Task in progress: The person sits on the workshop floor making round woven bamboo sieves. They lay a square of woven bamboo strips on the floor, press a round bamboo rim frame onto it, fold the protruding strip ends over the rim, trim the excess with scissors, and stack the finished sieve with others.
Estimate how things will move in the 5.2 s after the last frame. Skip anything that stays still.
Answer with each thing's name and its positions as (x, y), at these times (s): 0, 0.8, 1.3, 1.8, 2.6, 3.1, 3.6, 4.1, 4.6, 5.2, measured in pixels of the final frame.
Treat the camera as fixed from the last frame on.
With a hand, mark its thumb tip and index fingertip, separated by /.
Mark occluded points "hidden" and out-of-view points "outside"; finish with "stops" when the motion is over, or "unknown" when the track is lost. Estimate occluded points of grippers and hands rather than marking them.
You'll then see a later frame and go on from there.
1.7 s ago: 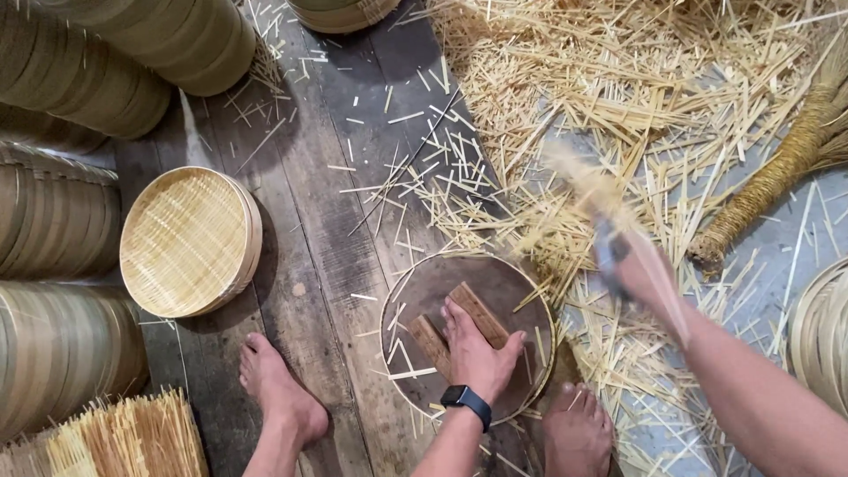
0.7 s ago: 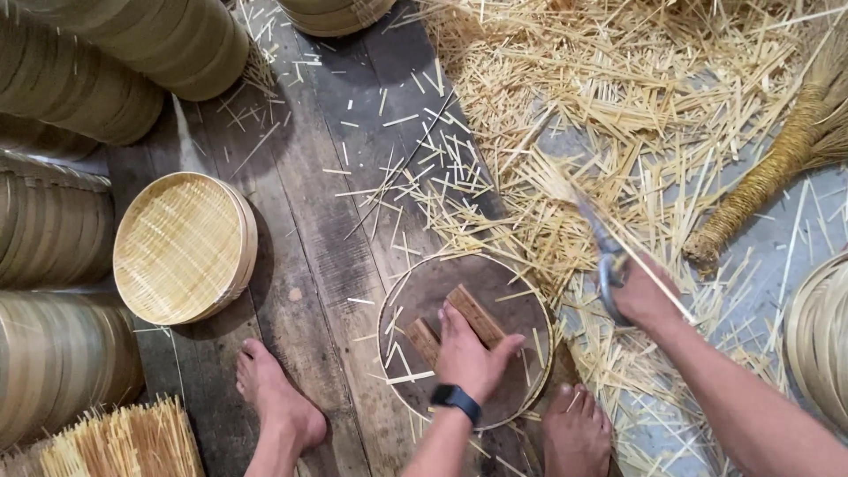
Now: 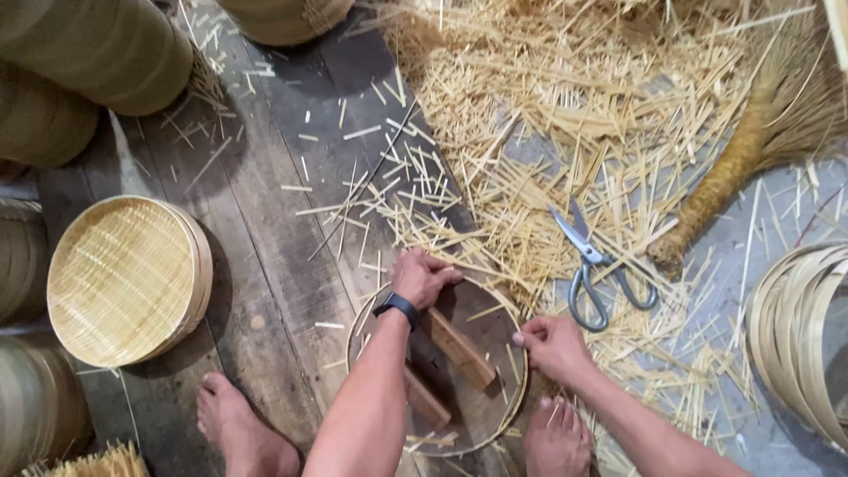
round wooden mould with two handles: (440, 364) (440, 364) (440, 364) (437, 343) (421, 337) (525, 374) (497, 349) (518, 361) (469, 337) (492, 333)
round woven bamboo sieve: (439, 366) (435, 358) (437, 364) (437, 345) (402, 340) (351, 341) (392, 365) (406, 367) (94, 298) (93, 299)
left hand: (462, 277)/(447, 268) (358, 328)/(352, 323) (369, 406)/(365, 407) (449, 424)/(446, 422) (373, 400)/(355, 349) (263, 357)/(274, 339) (286, 320)/(300, 326) (500, 413)/(491, 369) (180, 361)/(193, 336) (169, 346)/(177, 323)
right hand: (517, 337)/(522, 337) (513, 361)/(522, 363) (516, 363)/(525, 367) (517, 362)/(520, 357) (426, 367)/(433, 337) (578, 370)/(557, 364) (518, 412)/(503, 389) (533, 402)/(537, 376) (563, 382)/(562, 370) (574, 374)/(570, 359)

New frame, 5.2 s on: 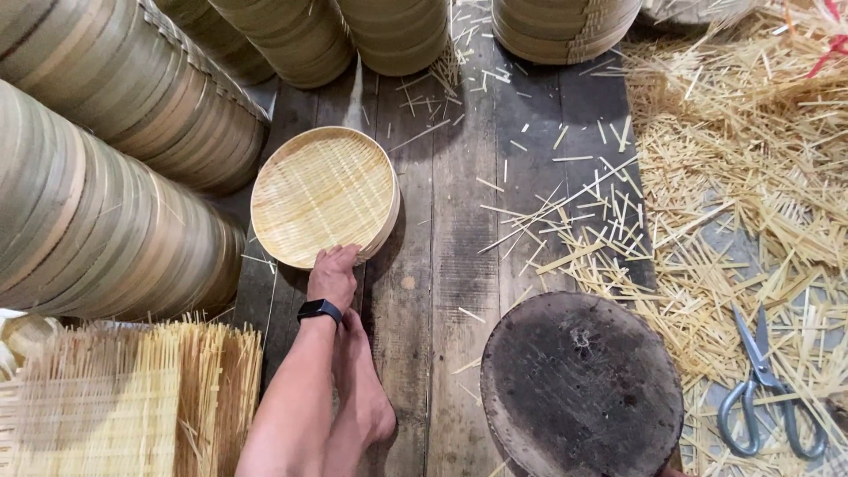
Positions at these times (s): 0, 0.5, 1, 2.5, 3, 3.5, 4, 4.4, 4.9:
round wooden mould with two handles: (580, 386) (578, 374) (544, 355) hidden hidden hidden hidden hidden hidden
round woven bamboo sieve: (323, 197) (335, 185) stops
woven bamboo mat: (95, 411) (95, 411) (94, 473) (561, 373) (564, 363) (565, 351) (567, 349) (570, 353) (606, 383)
left hand: (345, 262)/(357, 245) (354, 311)/(338, 314) (348, 314)/(337, 312) outside/(567, 462) (503, 391)/(461, 347) (527, 438)/(562, 381) (547, 459)/(563, 381) (578, 435)/(564, 356) (491, 292)/(528, 296)
right hand: (656, 466)/(656, 450) (647, 431)/(645, 436) (590, 452)/(583, 458) (669, 386)/(651, 381) (656, 374)/(654, 365) (658, 367)/(667, 357) (647, 457)/(655, 465) (642, 458)/(655, 454) outside

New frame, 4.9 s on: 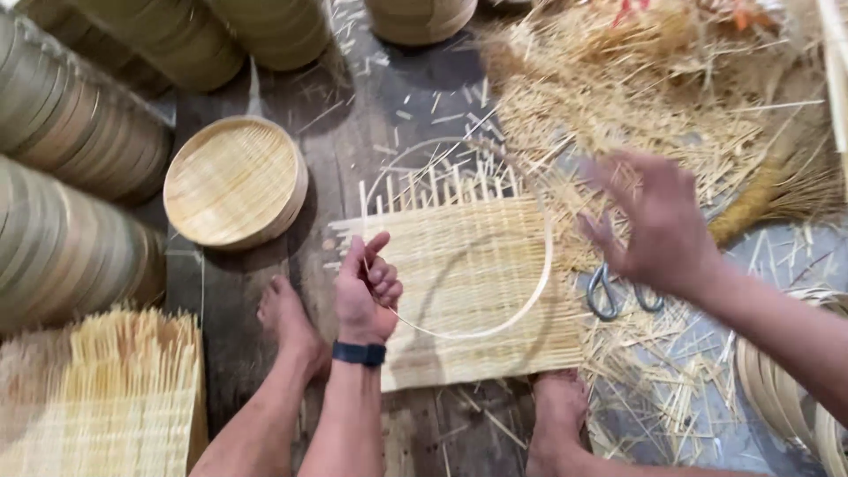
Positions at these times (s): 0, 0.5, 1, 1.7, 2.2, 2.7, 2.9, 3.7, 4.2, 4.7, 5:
woven bamboo mat: (464, 286) (464, 286) (464, 286) (464, 286) (464, 286) (453, 261) (455, 258) (449, 289) (453, 291) (447, 290) (451, 311)
thin bamboo rim hoop: (457, 238) (450, 266) (443, 287) (447, 296) (446, 293) (460, 275) (461, 273) (450, 298) (453, 294) (446, 289) (451, 308)
left hand: (354, 240)/(386, 237) (340, 274)/(356, 274) (366, 309)/(357, 302) (370, 307)/(365, 304) (371, 308)/(368, 306) (432, 214)/(428, 211) (432, 213)/(430, 207) (433, 227)/(425, 239) (417, 229)/(410, 240) (385, 243)/(386, 261) (380, 249)/(387, 275)
right hand: (575, 240)/(573, 184) (538, 231)/(529, 218) (516, 272)/(521, 262) (520, 276)/(527, 271) (522, 280)/(527, 275) (429, 371)/(429, 314) (430, 368)/(431, 312) (482, 228)/(487, 245) (491, 224)/(493, 254) (477, 256)/(485, 253) (425, 377)/(416, 339)

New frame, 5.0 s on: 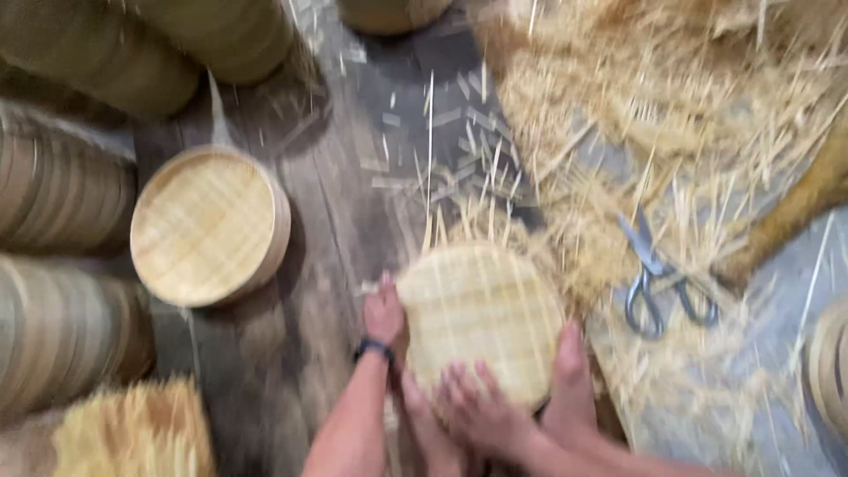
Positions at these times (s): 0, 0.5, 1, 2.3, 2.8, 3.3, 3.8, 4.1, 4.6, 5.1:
metal scissors: (656, 270) (656, 270) (656, 270) (656, 270) (656, 270) (656, 270) (656, 270) (642, 244) (653, 250) (638, 305)
woven bamboo mat: (474, 334) (474, 324) (461, 296) (481, 313) (494, 311) (491, 318) (476, 310) (476, 310) (478, 312) (467, 320)
thin bamboo rim hoop: (474, 335) (478, 332) (463, 303) (478, 311) (475, 308) (475, 308) (475, 308) (475, 308) (477, 308) (466, 315)
left hand: (387, 260)/(397, 285) (404, 280)/(387, 276) (398, 278)/(369, 278) (382, 312)/(365, 307) (317, 345)/(292, 334) (327, 367)/(288, 337) (295, 337)/(267, 322) (287, 337)/(282, 343) (521, 329)/(488, 317) (520, 293)/(425, 289)
right hand: (449, 411)/(437, 370) (451, 410)/(438, 368) (480, 349)/(469, 312) (598, 266)/(573, 268) (621, 269)/(605, 273) (625, 278)/(611, 282) (615, 287)/(601, 293) (643, 268)/(662, 256) (665, 304)/(685, 277) (647, 335)/(654, 322)

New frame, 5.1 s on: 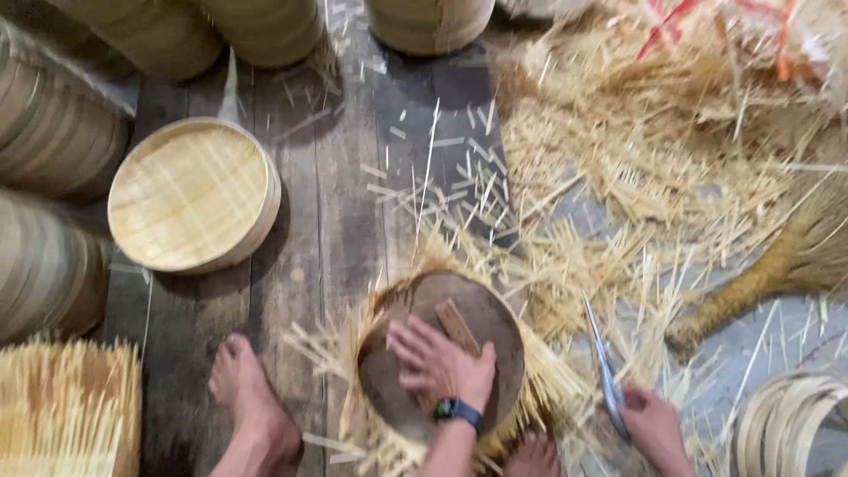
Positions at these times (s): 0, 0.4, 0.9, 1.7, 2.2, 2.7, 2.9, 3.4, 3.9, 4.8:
metal scissors: (607, 378) (622, 376) (622, 376) (611, 400) (537, 320) (572, 334) (572, 320) (553, 308) (547, 312) (555, 326)
round wooden mould with two handles: (440, 360) (441, 354) (453, 381) (448, 363) (440, 367) (457, 354) (459, 355) (458, 355) (451, 356) (451, 366)
woven bamboo mat: (440, 364) (441, 356) (453, 382) (448, 366) (441, 370) (458, 357) (460, 358) (458, 358) (451, 357) (450, 366)
thin bamboo rim hoop: (440, 360) (441, 354) (452, 381) (449, 363) (442, 367) (460, 354) (463, 356) (463, 356) (456, 357) (456, 367)
left hand: (496, 347)/(403, 326) (430, 361)/(391, 311) (443, 377)/(408, 325) (409, 296)/(399, 276) (489, 359)/(442, 319) (488, 379)/(481, 318) (482, 383)/(490, 323) (470, 390)/(492, 342) (461, 400)/(495, 363) (495, 339)/(422, 332)
right hand: (609, 406)/(618, 394) (454, 362)/(471, 304) (472, 371)/(474, 319) (605, 439)/(612, 419) (536, 340)/(562, 319) (576, 342)/(592, 340) (566, 335)/(591, 328) (561, 330)/(579, 313) (560, 328)/(572, 315) (555, 342)/(568, 317)

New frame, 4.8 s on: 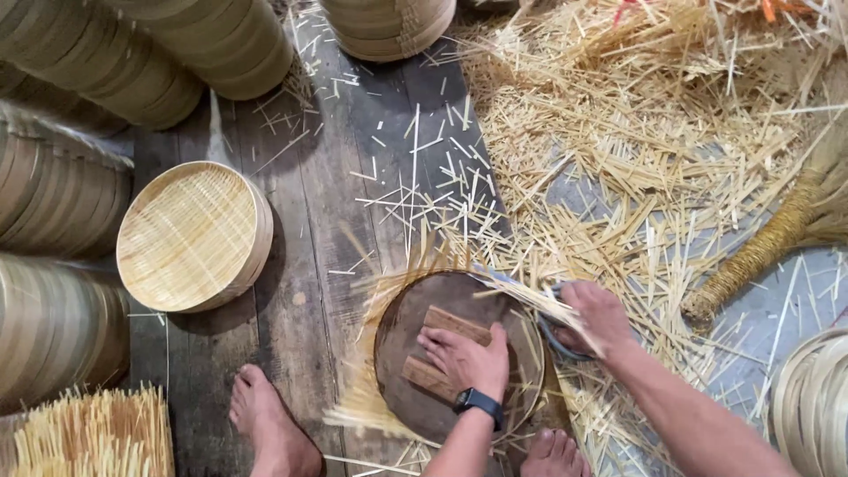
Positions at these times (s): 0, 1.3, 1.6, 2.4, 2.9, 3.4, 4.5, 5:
metal scissors: (546, 305) (560, 303) (535, 288) (547, 300) (542, 307) (524, 299) (556, 296) (549, 288)
left hand: (497, 325)/(423, 328) (483, 381)/(473, 314) (474, 391)/(479, 319) (501, 377)/(483, 345) (492, 386)/(479, 375) (499, 333)/(426, 308) (448, 425)/(484, 356) (445, 413)/(484, 361)
right hand: (563, 321)/(572, 294) (574, 307)/(589, 300) (555, 304)/(574, 286) (557, 310)/(582, 301) (561, 316)/(583, 294) (548, 310)/(576, 296) (566, 308)/(584, 283) (554, 308)/(576, 312)

